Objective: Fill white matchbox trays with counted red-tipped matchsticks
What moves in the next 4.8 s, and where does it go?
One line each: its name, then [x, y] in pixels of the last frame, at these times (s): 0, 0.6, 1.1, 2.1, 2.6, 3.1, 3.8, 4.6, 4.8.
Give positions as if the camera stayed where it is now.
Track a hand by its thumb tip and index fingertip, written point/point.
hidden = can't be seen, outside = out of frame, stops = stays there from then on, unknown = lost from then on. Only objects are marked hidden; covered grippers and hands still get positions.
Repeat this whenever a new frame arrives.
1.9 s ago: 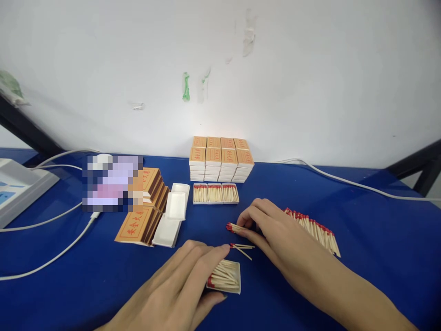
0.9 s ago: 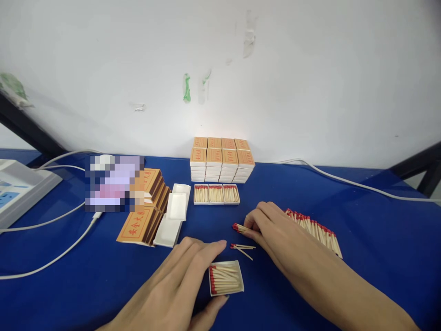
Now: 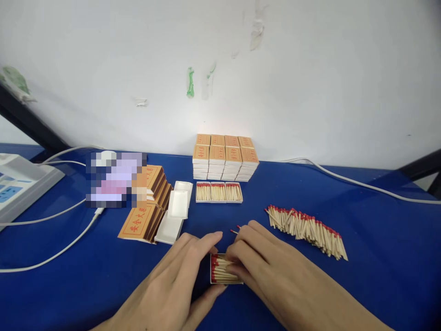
white matchbox tray with matches: [225, 268] [225, 270] [229, 281] [224, 265] [224, 260] [227, 252] [225, 258] [229, 268] [230, 268]
small bunch of red-tipped matches: [236, 231] [236, 231] [241, 242] [228, 247] hidden hidden hidden hidden hidden
left hand: [212, 277]/[222, 238] [215, 279]/[222, 238] [218, 284]/[229, 251] [214, 276]/[221, 238] [206, 267]/[220, 230] [201, 264]/[215, 226] [198, 278]/[225, 234] [203, 275]/[226, 232] [203, 277]/[226, 234]
right hand: [253, 264]/[239, 266] [240, 244]/[236, 250] [249, 246]/[246, 258] [248, 246]/[235, 258] [234, 255]/[224, 254] [233, 279]/[220, 238] [263, 231]/[251, 227] [270, 212]/[275, 223] [269, 212]/[275, 223]

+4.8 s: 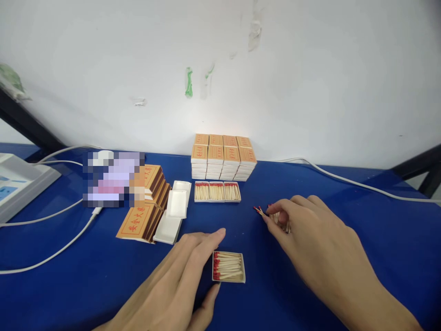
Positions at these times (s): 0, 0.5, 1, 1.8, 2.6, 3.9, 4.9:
white matchbox tray with matches: [228, 267] [228, 266] [226, 268] [226, 269] [229, 270] [243, 232] [245, 193]
red-tipped matchstick: [261, 212] [232, 246] [229, 278] [226, 275] hidden hidden hidden
left hand: [202, 275]/[224, 232] [210, 274]/[221, 232] [216, 280]/[224, 235] [215, 278]/[224, 234] [201, 265]/[221, 223] [201, 268]/[221, 248] [204, 275]/[226, 260]
right hand: [267, 211]/[272, 222] [244, 242]/[245, 255] [237, 261]/[241, 277] [239, 264]/[242, 278] [239, 302]/[223, 256] [248, 244]/[241, 219] [245, 200]/[241, 183]

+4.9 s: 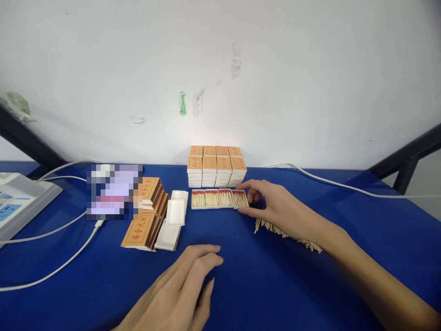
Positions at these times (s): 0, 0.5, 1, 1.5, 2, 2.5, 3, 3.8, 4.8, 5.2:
empty white matchbox tray: [176, 211] [176, 211] [175, 212] [207, 240] [226, 262] [225, 264] [224, 265] [220, 266] stops
left hand: [203, 278]/[223, 261] [204, 282]/[226, 273] [215, 296]/[233, 297] unknown
right hand: [239, 205]/[235, 190] [231, 206]/[230, 196] [184, 226]/[184, 230] [220, 251]/[221, 259] [250, 246]/[244, 253] [258, 225]/[257, 228] [261, 225]/[260, 211] [226, 246]/[222, 205] [263, 216]/[272, 230] [266, 221]/[270, 234]

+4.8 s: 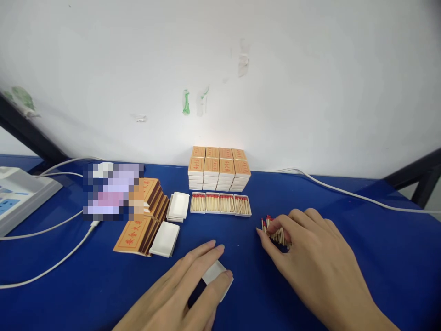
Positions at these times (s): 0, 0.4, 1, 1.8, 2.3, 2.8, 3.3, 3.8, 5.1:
red-tipped matchstick: [261, 234] [260, 233] [245, 240] [243, 244] [243, 244] hidden hidden hidden hidden
red-tipped matchstick: hidden hidden [251, 235] [251, 244] [250, 239] [247, 239] [248, 241] [248, 241] hidden
left hand: [194, 292]/[225, 275] [197, 291]/[226, 274] [200, 294]/[228, 276] [199, 292]/[228, 276] [196, 291]/[228, 275] [197, 294]/[228, 276] [201, 293]/[228, 276] [199, 292]/[227, 272] [195, 290]/[226, 264]
right hand: [267, 225]/[276, 240] [270, 231]/[274, 244] [253, 234]/[266, 259] [257, 236]/[264, 253] [256, 230]/[260, 243] [249, 233]/[259, 251] [272, 239]/[275, 254] [268, 227]/[271, 238] [260, 234]/[266, 252]

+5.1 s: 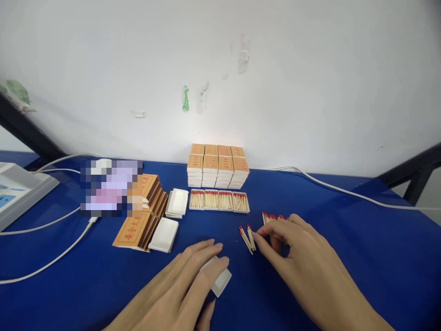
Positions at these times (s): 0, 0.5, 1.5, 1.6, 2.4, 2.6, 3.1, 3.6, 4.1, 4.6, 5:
red-tipped matchstick: hidden [259, 222] [254, 238] [254, 238] hidden hidden hidden hidden hidden hidden hidden
red-tipped matchstick: hidden hidden hidden hidden [255, 228] [250, 238] hidden hidden hidden hidden hidden
red-tipped matchstick: hidden hidden hidden hidden hidden hidden [263, 221] [261, 218] [251, 235] stops
red-tipped matchstick: hidden hidden hidden hidden hidden hidden hidden hidden hidden [266, 221] [257, 227]
left hand: [194, 284]/[225, 259] [192, 285]/[225, 261] [196, 286]/[225, 262] [195, 286]/[225, 263] [196, 287]/[225, 264] [195, 289]/[224, 265] [197, 288]/[226, 264] [198, 287]/[226, 264] [194, 288]/[225, 264] [195, 291]/[227, 264] [195, 293]/[227, 266]
right hand: [258, 230]/[264, 247] [266, 220]/[268, 229] [268, 224]/[269, 231] [267, 226]/[268, 236] [261, 226]/[263, 239] [256, 230]/[260, 244] [266, 223]/[266, 234] [261, 216]/[268, 231] [261, 235]/[267, 253] [270, 217]/[270, 224] [261, 225]/[263, 235]

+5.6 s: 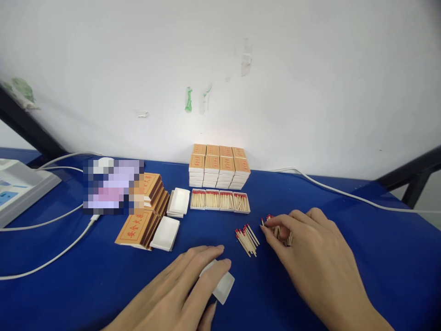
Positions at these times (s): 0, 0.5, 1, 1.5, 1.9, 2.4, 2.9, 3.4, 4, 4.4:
red-tipped matchstick: [264, 224] [267, 224] [264, 224] [253, 237] hidden hidden hidden hidden hidden hidden
red-tipped matchstick: hidden hidden hidden hidden [262, 229] [254, 235] hidden hidden hidden hidden
right hand: [268, 222]/[269, 230] [268, 220]/[270, 229] [273, 222]/[273, 234] [257, 229]/[262, 244] [267, 223]/[271, 236] [260, 226]/[263, 238] [272, 225]/[272, 233] [258, 221]/[264, 236] [265, 226]/[267, 237] [267, 225]/[268, 233]

